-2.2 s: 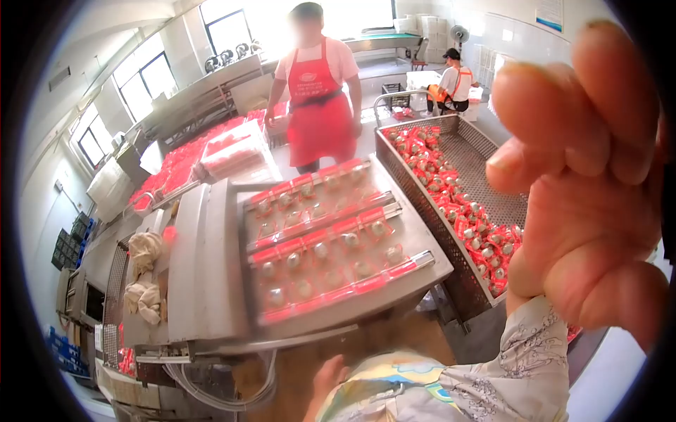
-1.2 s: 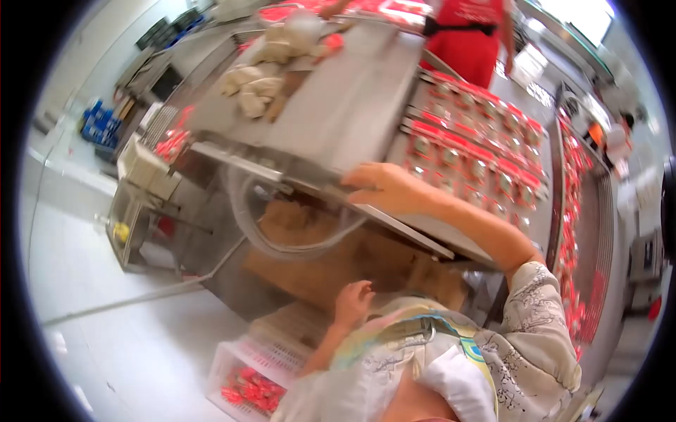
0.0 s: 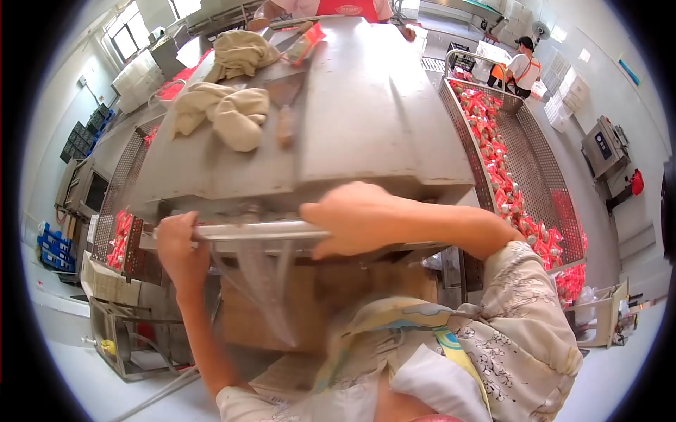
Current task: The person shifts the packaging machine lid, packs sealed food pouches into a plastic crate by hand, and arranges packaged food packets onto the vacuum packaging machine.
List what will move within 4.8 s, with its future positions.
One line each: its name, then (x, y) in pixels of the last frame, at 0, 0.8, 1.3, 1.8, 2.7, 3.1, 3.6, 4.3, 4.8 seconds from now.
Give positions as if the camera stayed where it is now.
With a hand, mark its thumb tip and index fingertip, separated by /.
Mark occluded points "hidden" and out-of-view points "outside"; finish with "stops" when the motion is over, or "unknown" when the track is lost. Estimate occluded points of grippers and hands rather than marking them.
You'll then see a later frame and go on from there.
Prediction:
steel vacuum machine lid: (312, 121) (371, 168) (365, 157) (309, 141) stops
bunch of sealed red egg pouches: hidden (189, 218) (189, 218) (189, 218) (186, 216) (175, 215) (111, 230) (108, 225) hidden
left hand: (202, 232)/(191, 213) (353, 257)/(347, 257) (330, 281)/(323, 248) (176, 259)/(163, 250) (164, 209)/(163, 200) (153, 196)/(160, 201) (103, 227)/(106, 226) (113, 231)/(108, 232) (161, 198)/(157, 179)
right hand: (321, 257)/(325, 223) (428, 258)/(435, 247) (438, 258)/(438, 245) (210, 257)/(209, 230) (195, 213)/(203, 197) (181, 209)/(193, 206) (108, 226)/(111, 218) (113, 240)/(110, 226) (200, 182)/(214, 167)

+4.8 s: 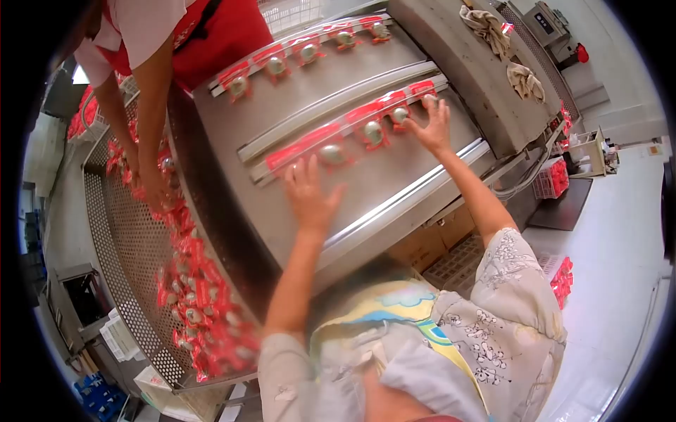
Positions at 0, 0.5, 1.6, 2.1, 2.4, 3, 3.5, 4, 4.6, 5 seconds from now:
bunch of sealed red egg pouches: (368, 132) (351, 141) (254, 271) (197, 358) (194, 354) (205, 348) hidden hidden hidden hidden
left hand: (340, 184)/(314, 156) (345, 162)/(329, 143) (227, 311)/(232, 294) (183, 360)/(184, 364) (182, 357)/(174, 363) (209, 357)/(201, 354) (342, 309)/(323, 304) (464, 300)/(471, 281) (552, 307)/(564, 291) (552, 297)/(562, 283)
right hand: (403, 122)/(428, 95) (379, 134)/(389, 108) (255, 287)/(248, 263) (215, 375)/(198, 370) (214, 377)/(197, 370) (262, 374)/(252, 366) (451, 350)/(451, 344) (485, 340)/(488, 335) (548, 319)/(550, 318) (550, 299)/(552, 299)

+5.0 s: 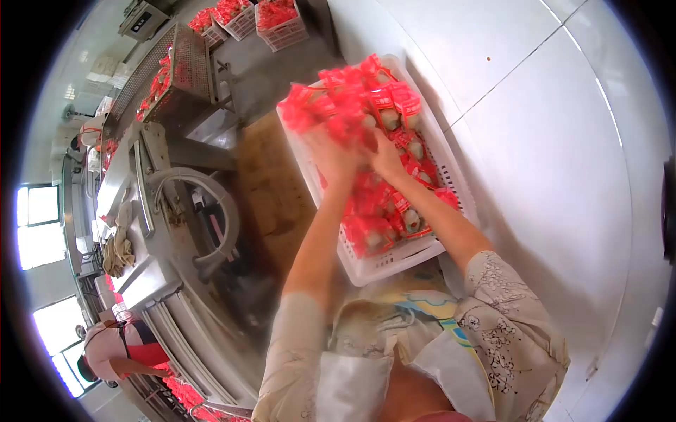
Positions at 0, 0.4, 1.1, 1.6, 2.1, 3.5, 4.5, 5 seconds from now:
handful of red egg packets: (364, 164) (364, 163) (373, 155) (369, 163) (331, 177) (203, 369) (201, 369) (205, 379)
handful of red egg packets: (396, 111) (395, 109) (383, 96) (373, 93) (351, 101) (183, 339) (189, 337) (189, 337)
left hand: (356, 138)/(322, 123) (368, 145)/(338, 128) (375, 143)/(360, 136) (348, 160)/(336, 162) (285, 173)/(289, 177) (193, 377)/(196, 378) (205, 382)/(202, 380) (224, 390)/(224, 389)
right hand: (359, 147)/(366, 130) (365, 120)/(365, 114) (369, 109)/(392, 70) (361, 106)/(365, 88) (333, 122)/(334, 101) (173, 355)/(168, 353) (166, 343)/(168, 337) (223, 397)/(220, 398)

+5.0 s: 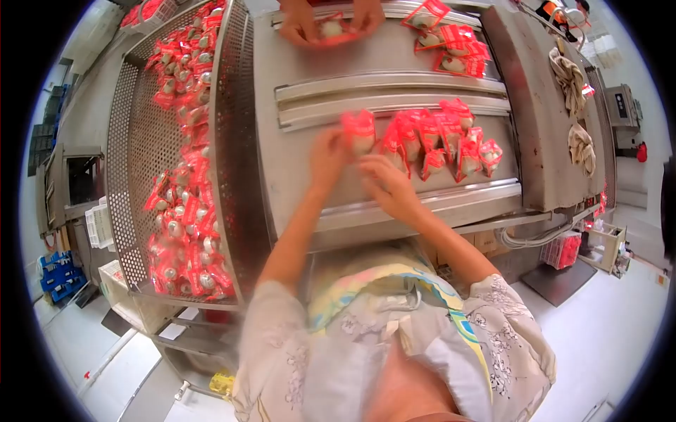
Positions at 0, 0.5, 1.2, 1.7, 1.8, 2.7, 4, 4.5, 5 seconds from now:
red egg packet: (359, 132) (326, 139) (321, 158) (323, 137) stops
red egg packet: (394, 150) (394, 150) (394, 150) (394, 150) (392, 150) (375, 151) (329, 180) (333, 189) (328, 194)
left hand: (343, 137)/(344, 136) (318, 142)/(318, 132) (303, 159)/(308, 162) (306, 134)/(301, 133) (303, 137)/(292, 132) (367, 169)/(373, 185) (312, 204)/(304, 194) (311, 207)/(306, 207) (310, 211)/(304, 207)
right hand: (368, 178)/(364, 164) (336, 128)/(333, 127) (330, 135)/(338, 146) (343, 123)/(345, 130) (342, 115)/(347, 117) (371, 163)/(372, 157) (346, 193)/(355, 192) (351, 205)/(361, 202) (346, 199)/(354, 197)

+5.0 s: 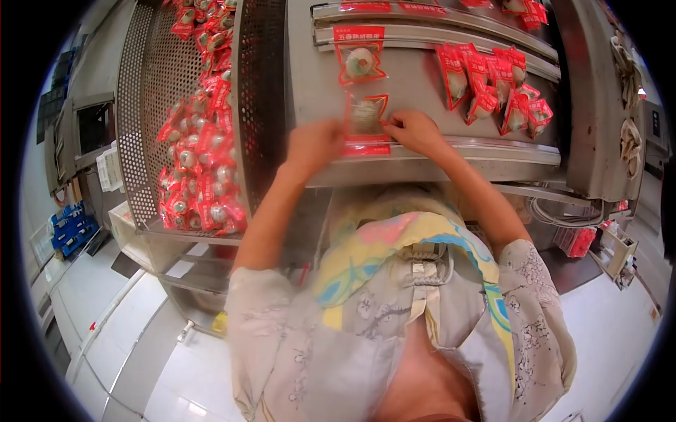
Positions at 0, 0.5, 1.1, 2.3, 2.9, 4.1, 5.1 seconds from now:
red egg packet: (452, 77) (448, 69) (452, 71) (415, 101) (413, 105) (419, 123) (426, 126)
red egg packet: (482, 105) (482, 105) (482, 105) (482, 105) (482, 105) (482, 105) (483, 129)
left hand: (344, 137)/(336, 133) (359, 156)/(362, 150) (443, 108)/(447, 115) (406, 123)/(399, 109) (395, 128)/(394, 99) (399, 130)/(401, 108) (486, 139)/(475, 143)
right hand: (384, 130)/(393, 130) (424, 79)/(434, 64) (457, 64)/(465, 61) (437, 120)/(445, 121) (432, 126)/(442, 122) (441, 130)/(451, 128) (499, 138)/(492, 153)

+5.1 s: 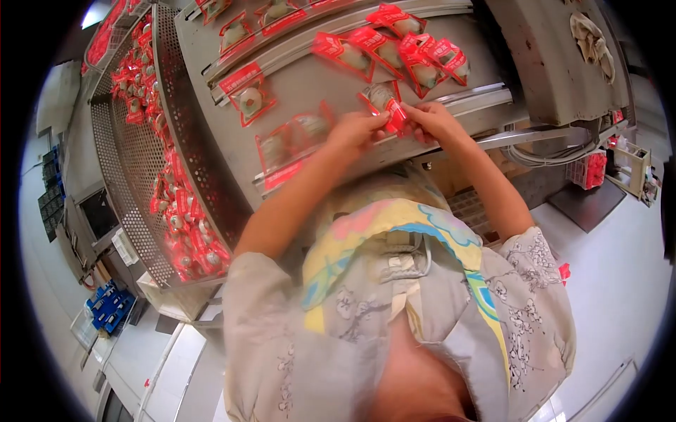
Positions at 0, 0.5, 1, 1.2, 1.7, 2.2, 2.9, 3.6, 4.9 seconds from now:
red egg packet: (386, 104) (371, 93) (368, 100) (369, 106) (370, 111) stops
red egg packet: (346, 55) (346, 55) (346, 55) (346, 55) (346, 55) (346, 50) (321, 85) (322, 83) (304, 67)
left hand: (389, 113)/(383, 122) (364, 119)/(352, 96) (354, 117)/(342, 99) (348, 117)/(341, 103) (379, 141)/(383, 135) (339, 48)/(332, 54) (290, 82)/(294, 86) (290, 87)/(292, 88) (308, 85)/(297, 59)
right hand: (403, 106)/(406, 124) (392, 98)/(404, 99) (389, 112)/(398, 103) (393, 115)/(400, 105) (397, 108)/(401, 102) (356, 62)/(355, 54) (316, 65)/(327, 73) (316, 61)/(326, 70) (300, 38)/(308, 35)

